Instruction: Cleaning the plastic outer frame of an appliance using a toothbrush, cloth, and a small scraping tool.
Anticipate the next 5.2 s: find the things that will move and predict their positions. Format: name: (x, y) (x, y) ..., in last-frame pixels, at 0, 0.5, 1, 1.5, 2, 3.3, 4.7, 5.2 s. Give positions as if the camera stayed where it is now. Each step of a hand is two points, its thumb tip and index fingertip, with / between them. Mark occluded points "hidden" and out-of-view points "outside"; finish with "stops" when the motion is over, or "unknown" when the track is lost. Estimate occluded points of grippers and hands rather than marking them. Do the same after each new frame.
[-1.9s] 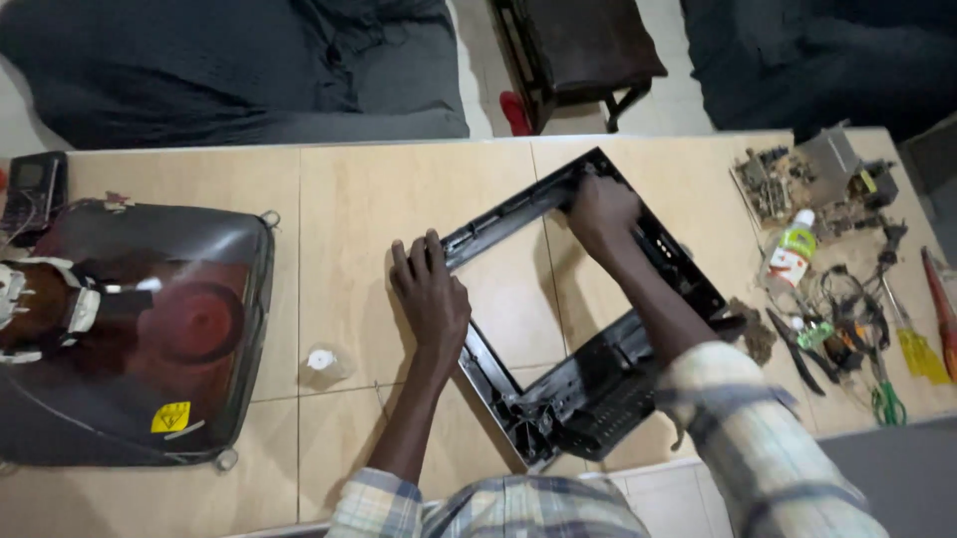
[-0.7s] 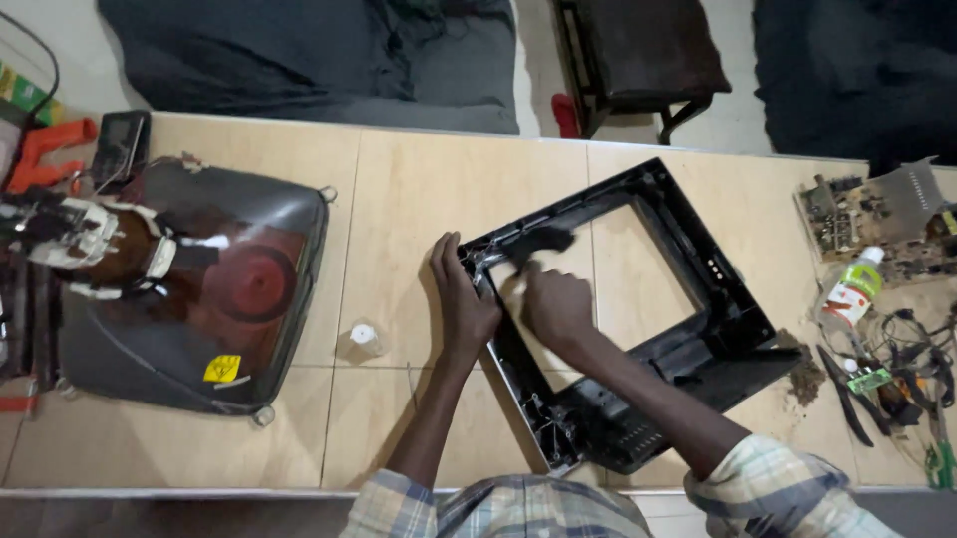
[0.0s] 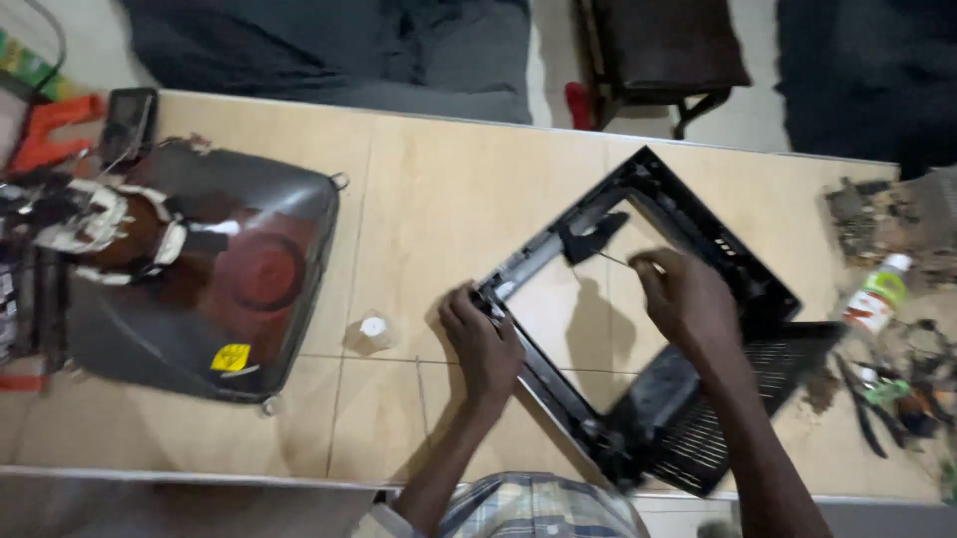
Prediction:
black plastic TV frame with vented panel: (658, 329) (673, 333) (674, 330) (675, 333) (677, 334) (685, 337) (696, 348) (694, 343)
small black cloth: (592, 238) (603, 251) (603, 251) (603, 251) (603, 251) (603, 251) (581, 274) (595, 260)
thin metal scraping tool: (622, 262) (563, 335) (562, 311) (572, 288) (571, 288) (570, 287) (649, 300) (662, 311)
left hand: (501, 324)/(471, 283) (525, 360)/(488, 314) (517, 376)/(500, 330) (513, 379)/(501, 330) (514, 379)/(502, 331) (518, 381)/(505, 331) (566, 339)/(542, 284) (598, 284)/(584, 269)
right hand: (639, 269)/(629, 262) (567, 342)/(573, 344) (566, 305)/(581, 307) (557, 293)/(569, 288) (549, 282)/(557, 279) (562, 290)/(565, 296) (650, 289)/(660, 300) (664, 305)/(672, 314)

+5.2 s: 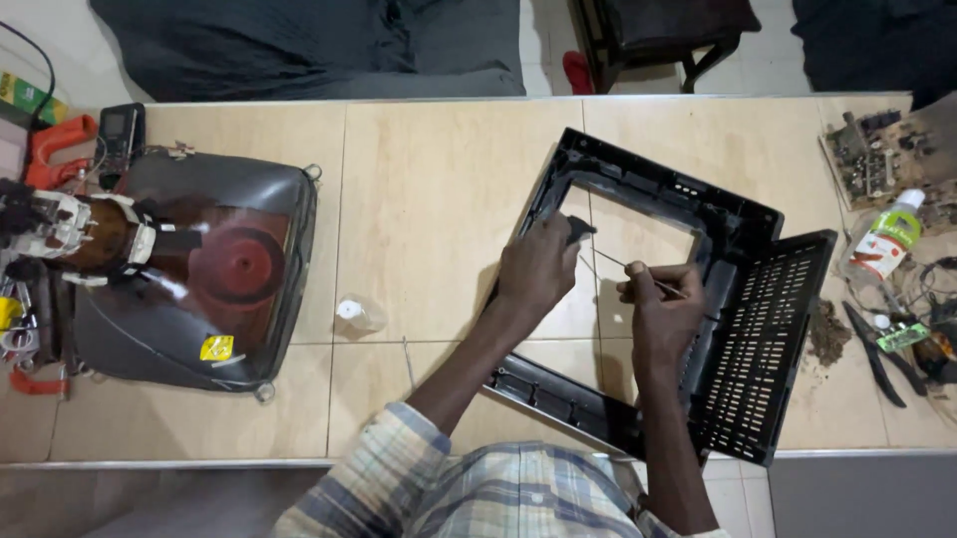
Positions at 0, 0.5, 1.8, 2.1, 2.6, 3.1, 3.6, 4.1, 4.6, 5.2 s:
small black cloth: (576, 229) (520, 264) (515, 284) (521, 271) (526, 285) (507, 292) (505, 296) (518, 275) (516, 274) (530, 259)
thin metal scraping tool: (636, 272) (580, 274) (558, 299) (579, 293) (605, 298) (551, 295) (534, 280) (550, 234) (550, 264) hidden
left hand: (573, 252)/(559, 237) (519, 283)/(499, 274) (527, 330)/(504, 309) (525, 303)/(518, 298) (525, 283)/(524, 281) (506, 301)/(476, 271) (510, 330)/(486, 271) (509, 332)/(488, 269) (504, 323)/(485, 263) (507, 327)/(497, 275)
right hand: (636, 266)/(646, 274) (573, 269)/(586, 274) (545, 290)/(556, 296) (572, 287)/(583, 295) (603, 288)/(614, 298) (537, 288)/(545, 292) (523, 286)/(531, 281) (535, 242)/(541, 238) (556, 269)/(555, 270) (541, 247)/(537, 240)

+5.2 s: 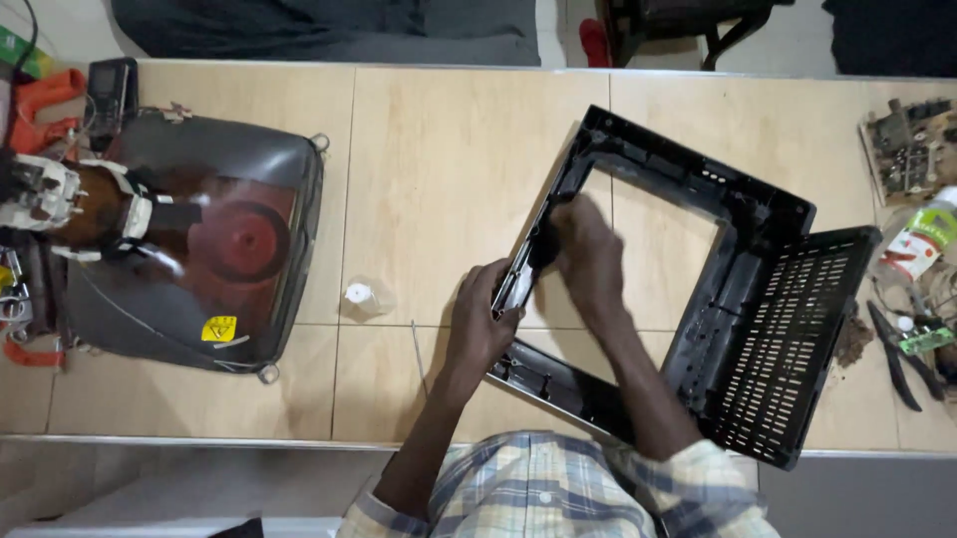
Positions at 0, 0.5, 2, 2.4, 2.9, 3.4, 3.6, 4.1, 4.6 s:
small black cloth: (546, 242) (519, 286) (510, 295) (501, 305) (513, 290) (502, 312) (502, 311) (508, 302) (517, 298)
left hand: (520, 312)/(512, 258) (520, 311)/(514, 258) (513, 335)/(501, 271) (511, 335)/(503, 273) (512, 338)/(501, 272) (512, 336)/(502, 273) (511, 333)/(503, 269) (512, 331)/(504, 273) (508, 342)/(504, 275)
right hand: (561, 231)/(556, 223) (538, 257)/(543, 257) (521, 282)/(515, 281) (507, 291)/(514, 287) (508, 271)/(521, 270) (518, 281)/(515, 282) (522, 292)/(521, 291) (529, 301)/(520, 295) (613, 278)/(618, 286)

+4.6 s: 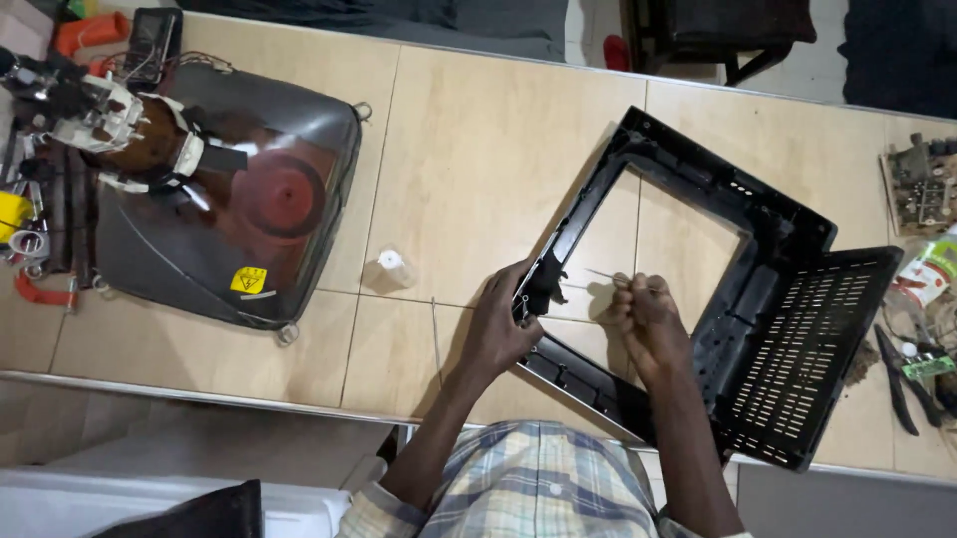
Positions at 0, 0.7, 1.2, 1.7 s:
small black cloth: (546, 282) (554, 284) (679, 195) (626, 168)
thin metal scraping tool: (610, 276) (583, 286) (699, 223) (638, 177)
left hand: (533, 325)/(534, 259) (564, 312)/(562, 265) (587, 254)/(566, 199) (543, 258)/(564, 200)
right hand: (638, 274)/(643, 282) (600, 284)/(606, 289) (715, 233)/(717, 246) (629, 179)/(628, 194)

